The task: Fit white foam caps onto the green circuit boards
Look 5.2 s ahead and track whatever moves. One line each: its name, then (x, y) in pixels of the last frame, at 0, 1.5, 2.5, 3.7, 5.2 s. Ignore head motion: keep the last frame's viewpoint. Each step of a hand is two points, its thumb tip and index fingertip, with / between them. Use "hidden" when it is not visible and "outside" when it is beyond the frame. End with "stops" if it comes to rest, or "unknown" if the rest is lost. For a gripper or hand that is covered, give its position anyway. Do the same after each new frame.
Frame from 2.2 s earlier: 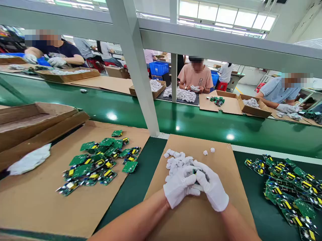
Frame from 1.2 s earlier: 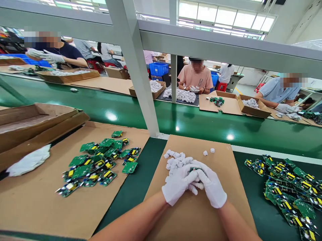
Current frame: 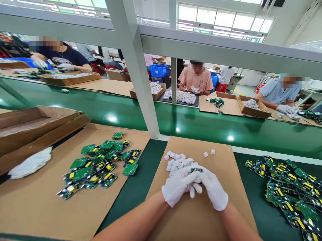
green circuit board: (196, 171) (197, 168) (197, 168) (193, 163) (120, 131)
bunch of white foam caps: (178, 163) (178, 163) (178, 163) (178, 163) (180, 172)
left hand: (200, 173)/(203, 177) (198, 170)/(202, 172) (197, 169)/(202, 172) (196, 163)/(197, 165) (172, 189)/(177, 162)
right hand: (199, 170)/(190, 169) (198, 171)/(193, 172) (201, 168)/(191, 170) (211, 160)/(207, 155) (186, 186)/(186, 169)

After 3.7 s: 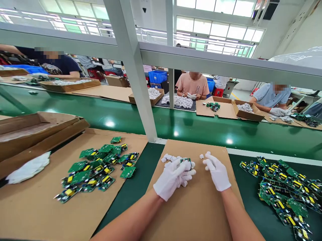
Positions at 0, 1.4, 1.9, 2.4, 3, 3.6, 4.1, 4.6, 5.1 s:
green circuit board: (186, 162) (119, 134) stops
green circuit board: (133, 157) (133, 157) (133, 157) (133, 157) (133, 157) (133, 157) (129, 151) (125, 145) (184, 169)
bunch of white foam caps: (171, 161) (175, 172) (182, 170) (197, 168) (195, 167) (193, 164) (197, 162) stops
left hand: (190, 163)/(191, 165) (168, 190)/(173, 164) (183, 180)/(184, 159) (177, 159)/(178, 150) (184, 155)/(185, 146) (139, 166)/(144, 157) (137, 158)/(138, 152) (132, 145)/(127, 140) (185, 157)/(188, 163)
right hand: (206, 161)/(202, 156) (182, 187)/(182, 171) (188, 180)/(188, 159) (218, 167)/(210, 155) (210, 164)/(204, 158) (189, 172)/(188, 169) (188, 175)/(182, 171) unknown

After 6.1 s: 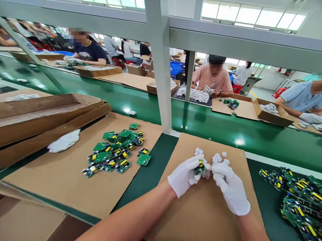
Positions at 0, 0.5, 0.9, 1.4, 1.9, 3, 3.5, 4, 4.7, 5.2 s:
green circuit board: (200, 167) (202, 167) (206, 169) (207, 169) (206, 168) (204, 168) (204, 167) (206, 170) (204, 168) (205, 171)
left hand: (201, 161)/(205, 160) (203, 160)/(207, 161) (205, 166)/(209, 163) (209, 172)/(209, 165) (209, 170)/(210, 163) (211, 174)/(213, 173) (212, 173)/(210, 174) (212, 172)/(213, 175) (209, 169)/(210, 175) (212, 174)/(209, 176)
right hand: (216, 173)/(212, 170) (214, 174)/(213, 174) (218, 173)/(216, 170) (219, 171)/(215, 171) (221, 173)/(215, 164) (212, 174)/(208, 169) (210, 174)/(204, 168) unknown

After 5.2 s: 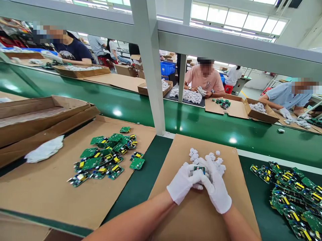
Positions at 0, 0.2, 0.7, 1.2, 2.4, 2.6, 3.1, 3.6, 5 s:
green circuit board: (199, 170) (201, 168) (201, 169) (203, 171) (202, 170) (202, 169) (203, 169) (201, 168) (195, 153)
left hand: (205, 173)/(203, 175) (205, 170)/(206, 175) (210, 177)/(212, 173) (203, 170)/(205, 177) (206, 174)/(209, 173) (205, 172)/(208, 173) (206, 172)/(210, 172) (206, 171)/(206, 176) (199, 152)/(195, 143)
right hand: (202, 175)/(205, 157) (202, 171)/(197, 161) (204, 171)/(199, 161) (210, 168)/(200, 161) (210, 167)/(203, 159) (204, 169)/(197, 165) (204, 170)/(197, 167) (206, 166)/(196, 164) (209, 169)/(205, 162)

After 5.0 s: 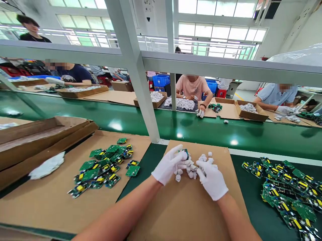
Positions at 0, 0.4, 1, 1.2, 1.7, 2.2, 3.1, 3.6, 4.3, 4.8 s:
green circuit board: (185, 155) (179, 146) (173, 137) stops
green circuit board: (133, 171) hidden hidden hidden hidden hidden (132, 170) (190, 164) (185, 163) (186, 166)
left hand: (185, 153)/(184, 145) (189, 134)/(188, 132) (165, 153)/(171, 147) (166, 150)/(172, 142) (174, 131)/(172, 130) (181, 137)/(182, 130) (140, 174)/(142, 164) (188, 157)/(194, 161) (185, 163)/(188, 161) (187, 165)/(190, 161)
right hand: (199, 169)/(196, 163) (197, 174)/(193, 167) (197, 168)/(194, 164) (192, 174)/(188, 171) (193, 177)/(192, 168) (196, 170)/(194, 166) (200, 165)/(200, 175) (209, 161)/(205, 170) (198, 171)/(198, 172) (200, 166)/(196, 168)

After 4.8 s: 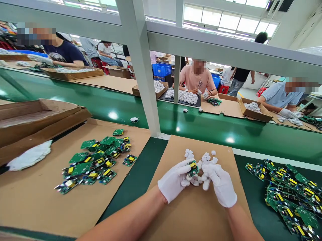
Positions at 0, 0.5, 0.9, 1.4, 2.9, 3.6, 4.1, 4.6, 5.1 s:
left hand: (193, 167)/(195, 162) (192, 162)/(196, 163) (193, 163)/(196, 163) (199, 172)/(200, 166) (200, 172)/(201, 174) (197, 168)/(201, 173) (199, 172)/(201, 176) (203, 174)/(206, 175) (200, 171)/(204, 172)

